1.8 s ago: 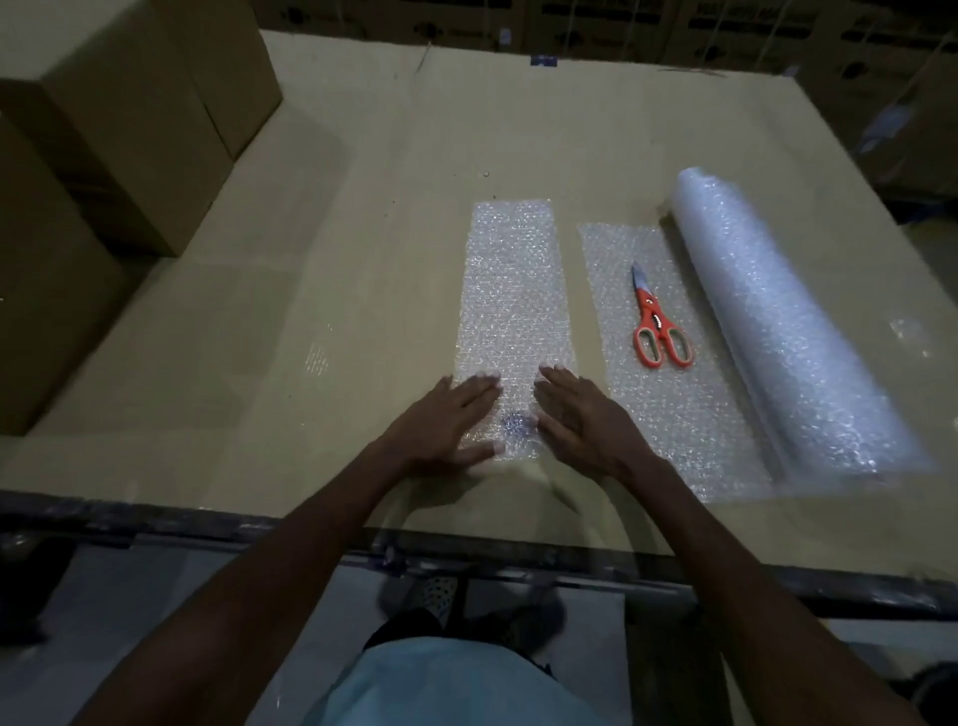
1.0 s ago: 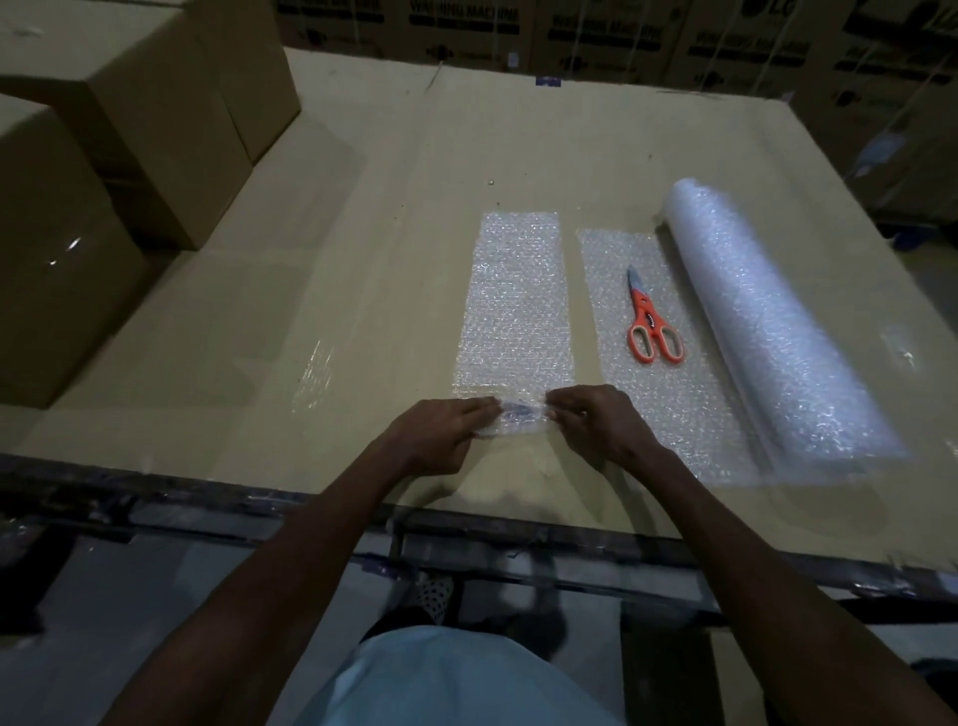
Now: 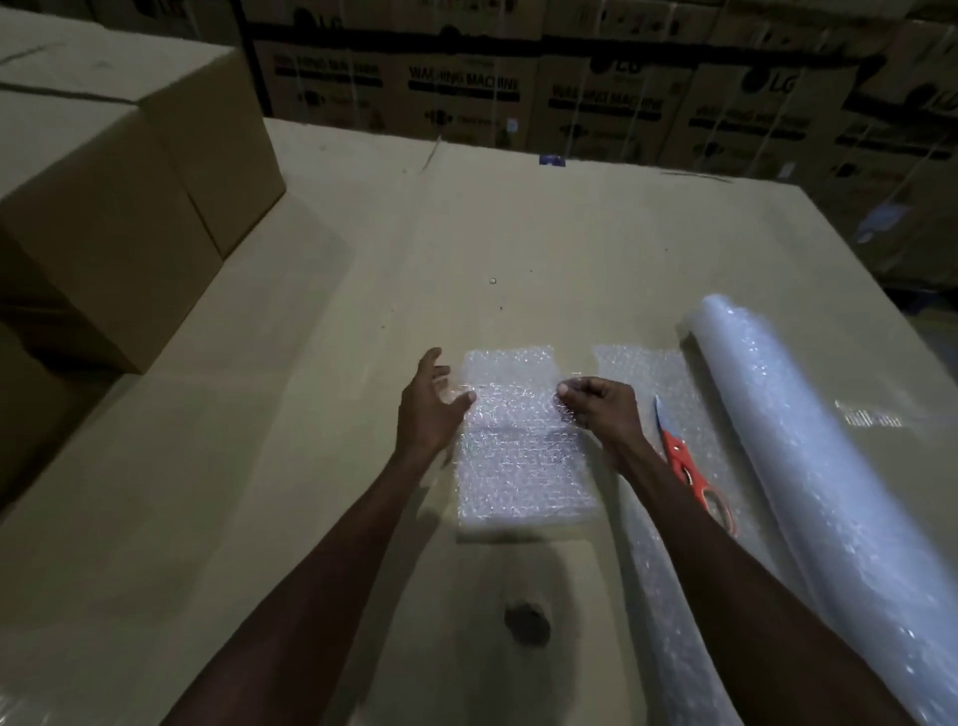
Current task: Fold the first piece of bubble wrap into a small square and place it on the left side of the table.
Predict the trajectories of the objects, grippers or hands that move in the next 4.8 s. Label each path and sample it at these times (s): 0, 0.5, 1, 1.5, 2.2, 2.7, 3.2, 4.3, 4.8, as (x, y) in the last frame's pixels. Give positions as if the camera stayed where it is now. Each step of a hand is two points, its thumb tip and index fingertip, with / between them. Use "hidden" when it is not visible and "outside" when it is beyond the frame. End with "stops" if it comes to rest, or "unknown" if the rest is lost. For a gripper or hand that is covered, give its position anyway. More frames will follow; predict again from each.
bubble wrap piece: (519, 446) (521, 422) (516, 426) (514, 465) (514, 483) (514, 450) (507, 434) (509, 439) (479, 438)
left hand: (473, 397)/(438, 353) (517, 401)/(493, 370) (501, 406)/(485, 376) (503, 455)/(486, 409) (470, 565)/(487, 538) (481, 459)/(464, 401) (487, 448)/(472, 426) (506, 469)/(472, 465) (475, 468)/(459, 428)
right hand: (560, 398)/(558, 394) (552, 357)/(557, 358) (513, 389)/(521, 358) (518, 459)/(531, 416) (562, 555)/(547, 527) (547, 435)/(541, 425) (529, 413)/(535, 373) (529, 450)/(556, 415) (487, 459)/(502, 420)

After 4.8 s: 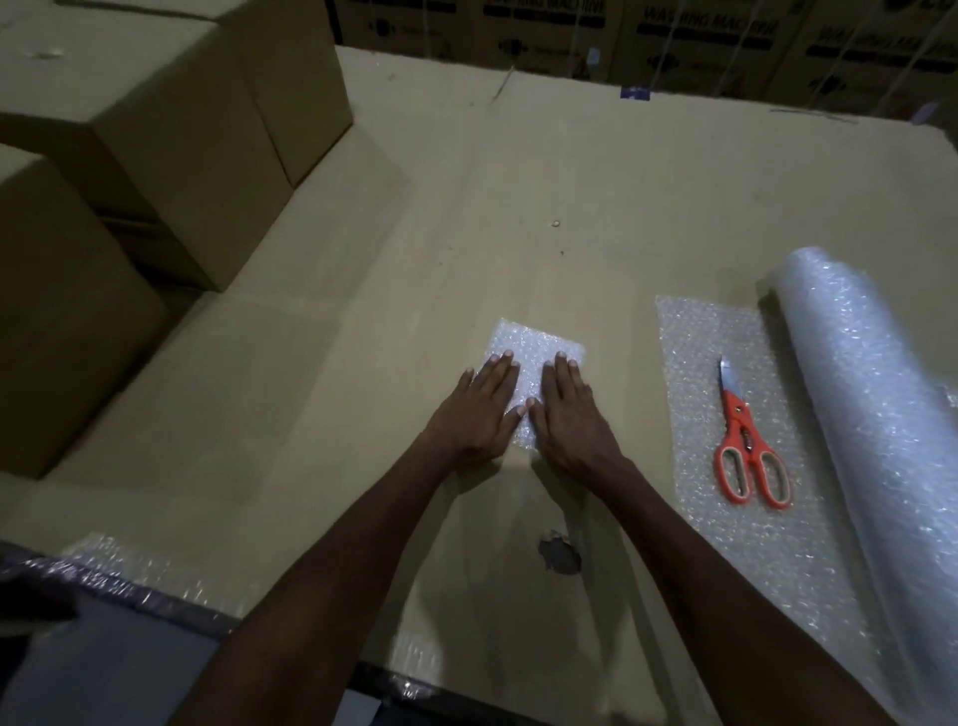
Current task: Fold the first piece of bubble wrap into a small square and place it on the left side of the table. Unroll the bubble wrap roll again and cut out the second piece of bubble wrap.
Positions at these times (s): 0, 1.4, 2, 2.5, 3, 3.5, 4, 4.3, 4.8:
bubble wrap piece: (528, 377) (328, 332) stops
bubble wrap roll: (891, 442) (891, 442) (891, 442) (932, 477) (917, 481) (942, 488) outside stops
orange-handled scissors: (742, 431) (742, 431) (742, 431) (742, 431) (742, 431) (742, 431) (742, 431) (742, 431) (718, 456)
left hand: (521, 404)/(509, 366) (398, 361)/(399, 321) (661, 491)/(655, 433) (749, 530)/(709, 455) (670, 494)/(650, 430) (723, 506)/(684, 420) (722, 505)/(685, 419) (709, 522)/(670, 421) (701, 534)/(666, 426)
right hand: (534, 398)/(553, 362) (432, 352)/(453, 312) (767, 514)/(776, 486) (827, 503)/(846, 461) (868, 514)/(906, 431) (871, 549)/(946, 465) (889, 521)/outside (737, 463)/(750, 449) (706, 489)/(724, 502)

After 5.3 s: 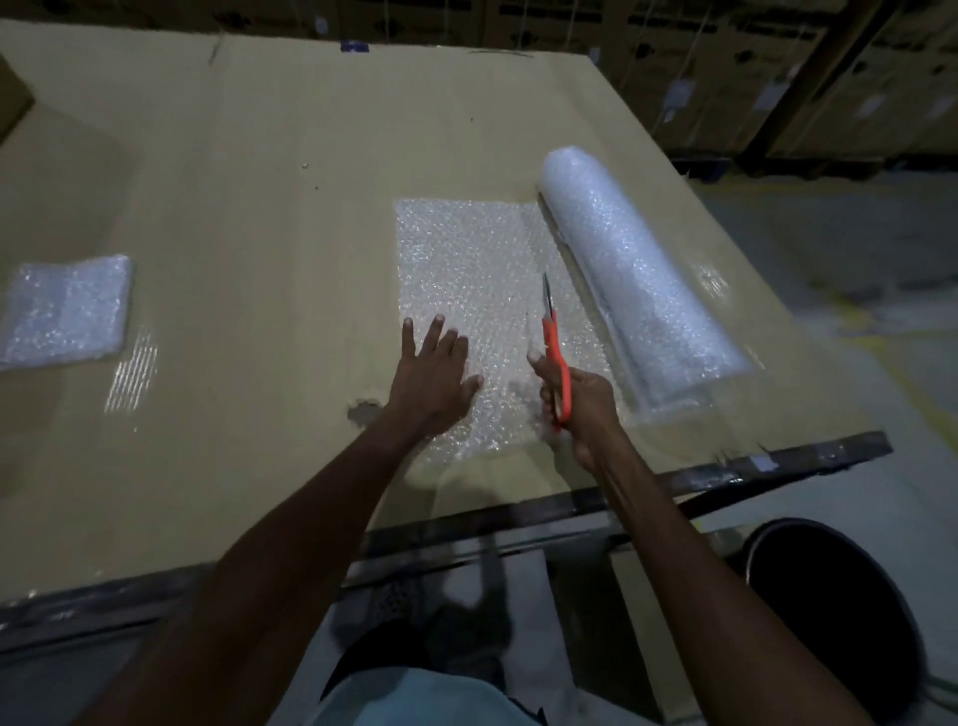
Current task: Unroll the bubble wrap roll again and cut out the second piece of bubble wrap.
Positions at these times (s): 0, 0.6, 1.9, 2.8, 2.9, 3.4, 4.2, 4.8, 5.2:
orange-handled scissors: (554, 347) (597, 530) (570, 507) (567, 484) (566, 483) (565, 471) (557, 445) (550, 428) (544, 414)
left hand: (479, 378)/(460, 340) (499, 451)/(505, 423) (491, 399)/(467, 361) stops
right hand: (526, 358)/(534, 379) (587, 534)/(565, 553) (549, 516)/(561, 539) (548, 488)/(557, 521) (545, 487)/(555, 519) (545, 471)/(553, 507) (533, 443)/(544, 480) (525, 429)/(540, 465) (519, 419)/(545, 459)

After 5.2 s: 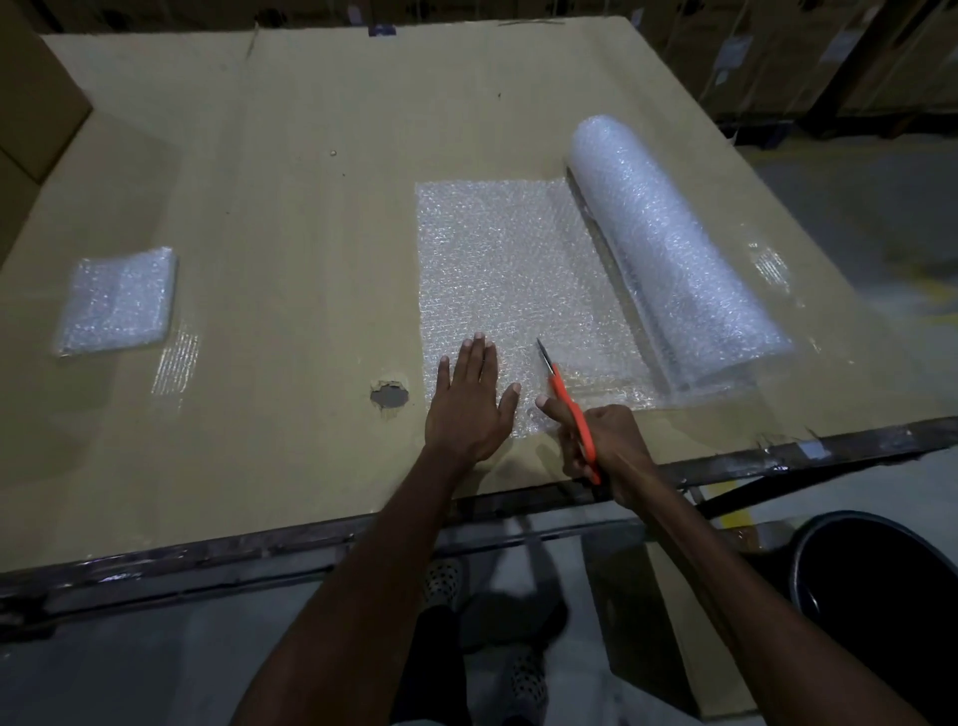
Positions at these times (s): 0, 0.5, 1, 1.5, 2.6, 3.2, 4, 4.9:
orange-handled scissors: (564, 397) (565, 386) (559, 374) (555, 362) (539, 327) (540, 327) (534, 302) (533, 287)
left hand: (512, 384)/(486, 344) (503, 328)/(483, 297) (501, 333)/(479, 297) (502, 334)/(479, 296) (499, 320)/(482, 307) (493, 294)/(472, 260) (494, 295)/(471, 259) (489, 267)/(465, 235)
right hand: (538, 401)/(566, 443) (541, 390)/(559, 435) (535, 378)/(565, 422) (531, 364)/(559, 405) (519, 330)/(536, 366) (516, 328)/(532, 365) (512, 303)/(530, 345) (510, 289)/(528, 328)

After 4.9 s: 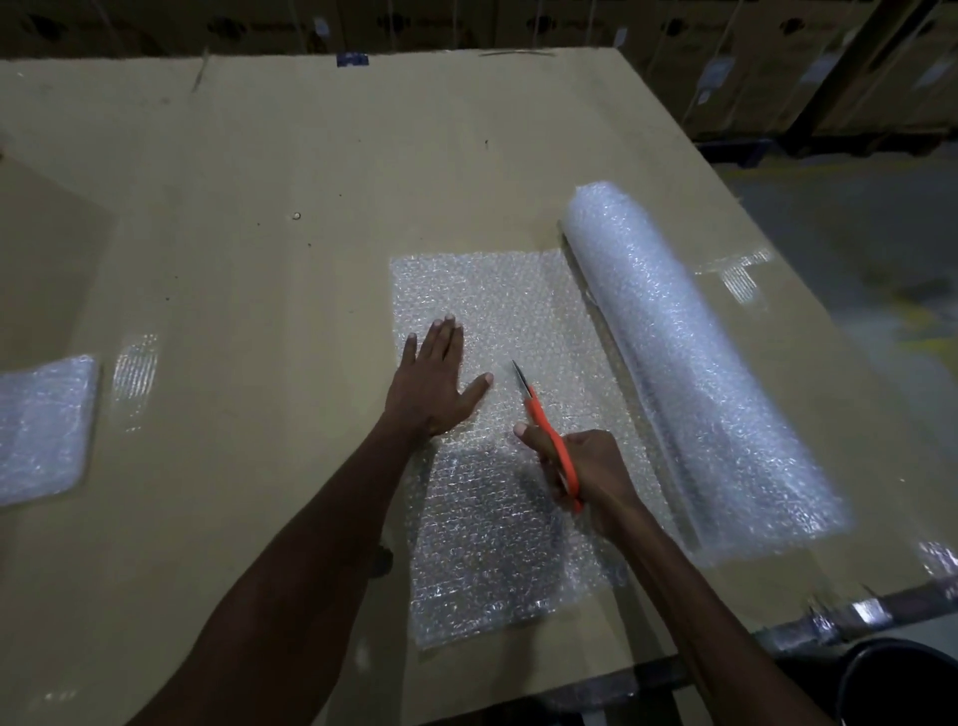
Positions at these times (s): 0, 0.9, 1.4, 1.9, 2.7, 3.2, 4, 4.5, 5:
orange-handled scissors: (543, 422) (533, 394) (528, 381) (527, 372) (522, 357) (516, 338) (515, 313) (507, 293) (505, 291)
left hand: (485, 374)/(455, 327) (486, 374)/(454, 324) (487, 374)/(454, 324) (488, 373)/(454, 324) (484, 323)/(467, 293) (486, 325)/(462, 286) (488, 320)/(461, 282) (487, 324)/(454, 283) (486, 324)/(452, 283)
right hand: (516, 427)/(539, 471) (505, 395)/(532, 442) (499, 378)/(523, 426) (499, 367)/(522, 414) (497, 357)/(521, 400) (490, 335)/(519, 379) (487, 311)/(512, 351) (482, 292)/(502, 330) (482, 285)/(495, 325)

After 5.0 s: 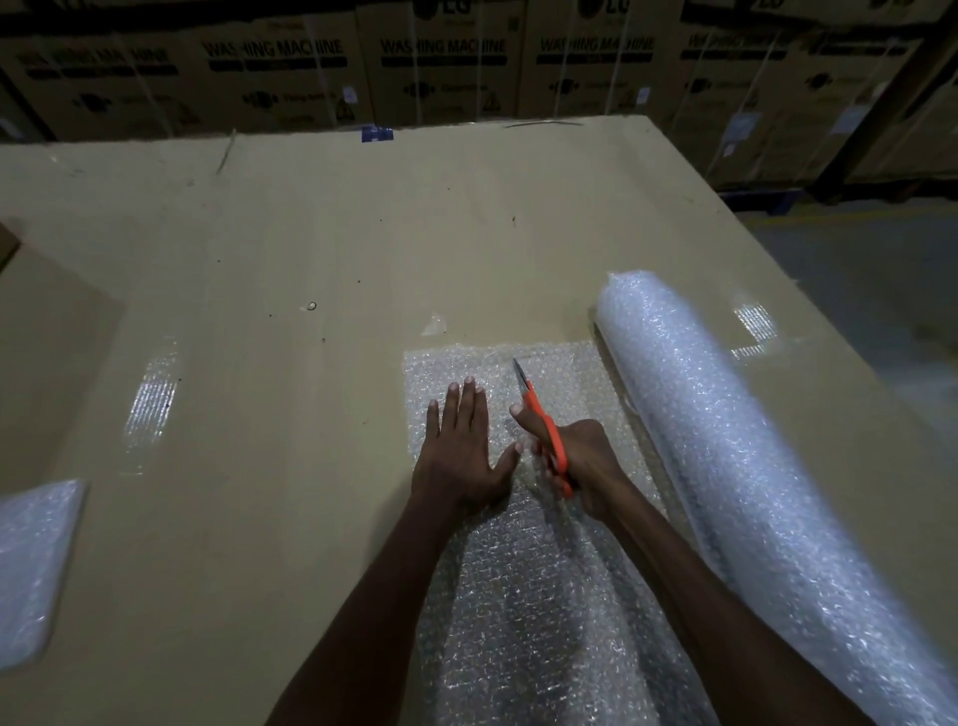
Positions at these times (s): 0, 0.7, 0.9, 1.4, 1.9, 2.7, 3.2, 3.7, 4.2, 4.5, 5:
orange-handled scissors: (540, 415) (551, 449) (548, 447) (553, 511) (542, 497) (527, 460) (523, 460) (517, 447) (514, 435) (514, 429) (506, 409)
left hand: (516, 443)/(477, 388) (503, 446)/(466, 386) (496, 448)/(461, 387) (492, 443)/(458, 386) (493, 445)/(458, 386) (497, 445)/(454, 386) (482, 423)/(453, 372) stops
right hand: (514, 409)/(530, 453) (534, 426)/(534, 481) (530, 423)/(532, 478) (539, 488)/(536, 546) (523, 474)/(526, 527) (500, 454)/(518, 503) (496, 458)/(512, 502) (489, 443)/(506, 487) (484, 431)/(502, 474) (487, 421)/(502, 467) (477, 404)/(493, 452)

